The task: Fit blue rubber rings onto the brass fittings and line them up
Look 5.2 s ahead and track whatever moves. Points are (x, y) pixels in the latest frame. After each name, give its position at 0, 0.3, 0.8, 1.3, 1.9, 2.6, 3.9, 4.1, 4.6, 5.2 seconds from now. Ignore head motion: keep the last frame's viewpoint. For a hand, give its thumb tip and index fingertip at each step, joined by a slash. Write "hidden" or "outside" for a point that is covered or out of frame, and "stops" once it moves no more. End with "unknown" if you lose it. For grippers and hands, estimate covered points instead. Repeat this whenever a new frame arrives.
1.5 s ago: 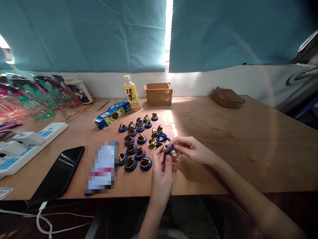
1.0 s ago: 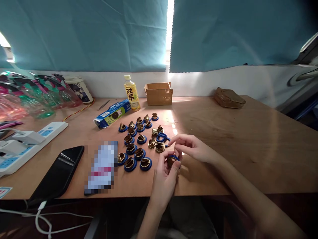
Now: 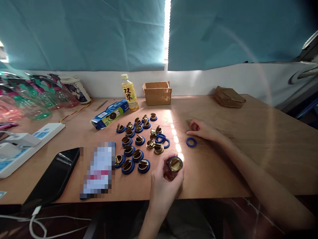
brass fitting with blue ring: (175, 165) (175, 164) (173, 165) (174, 163) (172, 161) (175, 164) (172, 163) (173, 163) (170, 163) (169, 162)
left hand: (183, 167)/(176, 157) (183, 167)/(176, 156) (182, 167)/(175, 158) (181, 167)/(175, 155) (178, 165)/(170, 151) (180, 168)/(173, 156) (180, 166)/(171, 156) (179, 167)/(170, 157) (176, 166)/(169, 155) (174, 167)/(167, 153)
right hand: (187, 133)/(191, 129) (186, 133)/(191, 130) (187, 133)/(190, 133) (184, 135)/(187, 135) (176, 156)/(179, 154) (176, 152)/(179, 155) (175, 163)/(178, 160) (176, 161)/(178, 160) (172, 165)/(178, 162) (172, 167)/(178, 164)

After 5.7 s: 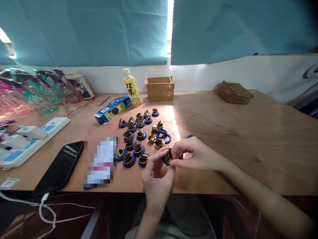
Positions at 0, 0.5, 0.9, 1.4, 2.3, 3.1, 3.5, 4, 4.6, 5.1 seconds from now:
brass fitting with blue ring: (168, 157) (169, 161) (167, 162) (164, 159) (165, 154) (166, 162) (179, 165) (169, 163) (153, 157) hidden
blue rubber ring: (191, 137) (191, 137) (191, 137) (191, 137) (191, 137) (192, 139) (192, 140) (192, 140) (190, 138) (184, 132)
left hand: (175, 162)/(168, 153) (174, 166)/(168, 160) (169, 168)/(165, 163) (169, 164)/(162, 157) (172, 159)/(165, 146) (176, 163)/(172, 153) (181, 167)/(181, 154) (173, 162)/(167, 152) (155, 162)/(153, 151) (161, 144)/(154, 141)
right hand: (171, 165)/(177, 163) (173, 167)/(178, 168) (173, 170)/(176, 173) (169, 166)/(171, 170) (169, 157)/(175, 152) (180, 135)/(184, 139) (192, 133)/(195, 136) (190, 131)/(193, 134) (187, 143)/(191, 139) (184, 138)/(181, 132)

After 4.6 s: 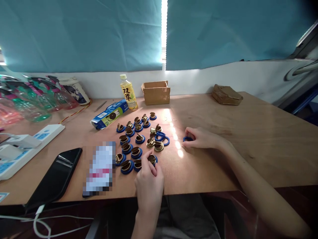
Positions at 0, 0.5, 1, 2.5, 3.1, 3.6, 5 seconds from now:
blue rubber ring: (188, 139) (181, 133) (178, 131) (170, 147) (171, 147) (170, 147) (172, 152)
brass fitting: (158, 146) (158, 146) (164, 149) (170, 147) (171, 149) (170, 148) (172, 152)
left hand: (155, 165)/(153, 153) (160, 146)/(153, 143) (167, 148)/(164, 149) (163, 149)/(159, 141) (166, 148)/(164, 142) (168, 149)/(165, 144) (169, 152)/(171, 152)
right hand: (184, 144)/(189, 140) (182, 139)/(179, 134) (177, 139)/(176, 129) (174, 156)/(163, 142) (176, 156)/(165, 142) (174, 147)/(165, 142) (174, 149)/(168, 148)

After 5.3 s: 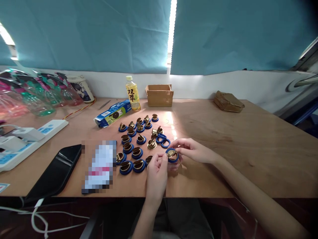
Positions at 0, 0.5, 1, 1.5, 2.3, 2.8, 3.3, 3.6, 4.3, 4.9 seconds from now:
blue rubber ring: (172, 155) (170, 152) (171, 154) (171, 154) (170, 153) (171, 153) (173, 151) (172, 156) (172, 171) (172, 167)
brass fitting: (172, 155) (170, 152) (171, 154) (170, 155) (172, 159) (173, 159) (173, 155) (173, 159) (169, 167) (172, 167)
left hand: (170, 152)/(170, 156) (170, 152)/(168, 148) (171, 154)/(168, 146) (167, 151)/(168, 153) (168, 151)/(168, 155) (167, 151)/(170, 158) (168, 150)/(172, 156) (171, 152)/(174, 153) (179, 157)/(171, 160) (169, 151)/(169, 158)
right hand: (175, 151)/(169, 151) (174, 150)/(180, 157) (175, 151)/(180, 157) (172, 150)/(177, 156) (171, 152)/(173, 153) (171, 150)/(176, 156) (174, 147)/(178, 156) (173, 147)/(176, 155) (173, 143)/(176, 150) (185, 130)/(185, 134)

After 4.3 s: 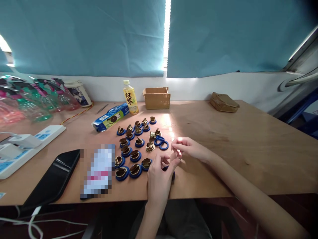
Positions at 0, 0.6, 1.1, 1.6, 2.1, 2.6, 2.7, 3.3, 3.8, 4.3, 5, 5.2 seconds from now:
blue rubber ring: (170, 173) (170, 169) (174, 159) (169, 160) (170, 156) (167, 155) (167, 155) (167, 159) (169, 154) stops
brass fitting: (167, 169) (171, 168) (174, 164) (170, 158) (168, 158) (170, 153) (170, 152) (167, 156) stops
left hand: (177, 158)/(170, 161) (167, 153)/(167, 160) (180, 164)/(176, 151) (176, 161)/(174, 156) (173, 159)/(170, 150) (170, 156)/(167, 150) (170, 156)/(166, 150) (174, 159)/(164, 149) (172, 157)/(168, 152) stops
right hand: (170, 145)/(174, 152) (182, 132)/(182, 136) (182, 132)/(182, 136) (181, 137)/(180, 140) (171, 126)/(174, 123) (172, 124)/(173, 126) (173, 123)/(173, 126) (170, 126)/(172, 128) (171, 125)/(171, 124) (170, 127)/(169, 127) stops

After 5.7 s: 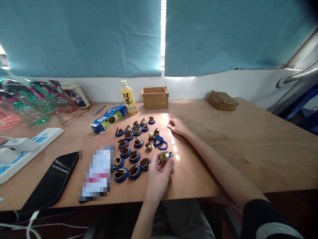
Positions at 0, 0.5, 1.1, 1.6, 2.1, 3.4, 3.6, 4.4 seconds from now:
blue rubber ring: (169, 155) (160, 156) (157, 159) (158, 159) (159, 159) (159, 155) (161, 155) (163, 156)
brass fitting: (164, 157) (160, 156) (157, 159) (158, 159) (159, 159) (159, 155) (161, 155) (164, 156)
left hand: (173, 157)/(168, 154) (153, 153)/(162, 154) (150, 152)/(164, 159) (152, 152)/(165, 160) (152, 151)/(165, 159) (155, 152)/(161, 152) (158, 153)/(159, 149) (165, 160)/(161, 151)
right hand: (168, 127)/(169, 127) (171, 124)/(172, 125) (173, 125)/(174, 123) (172, 126)/(174, 124) (172, 126)/(174, 125) (172, 128)/(176, 136) (168, 150)/(171, 162) (175, 150)/(171, 158)

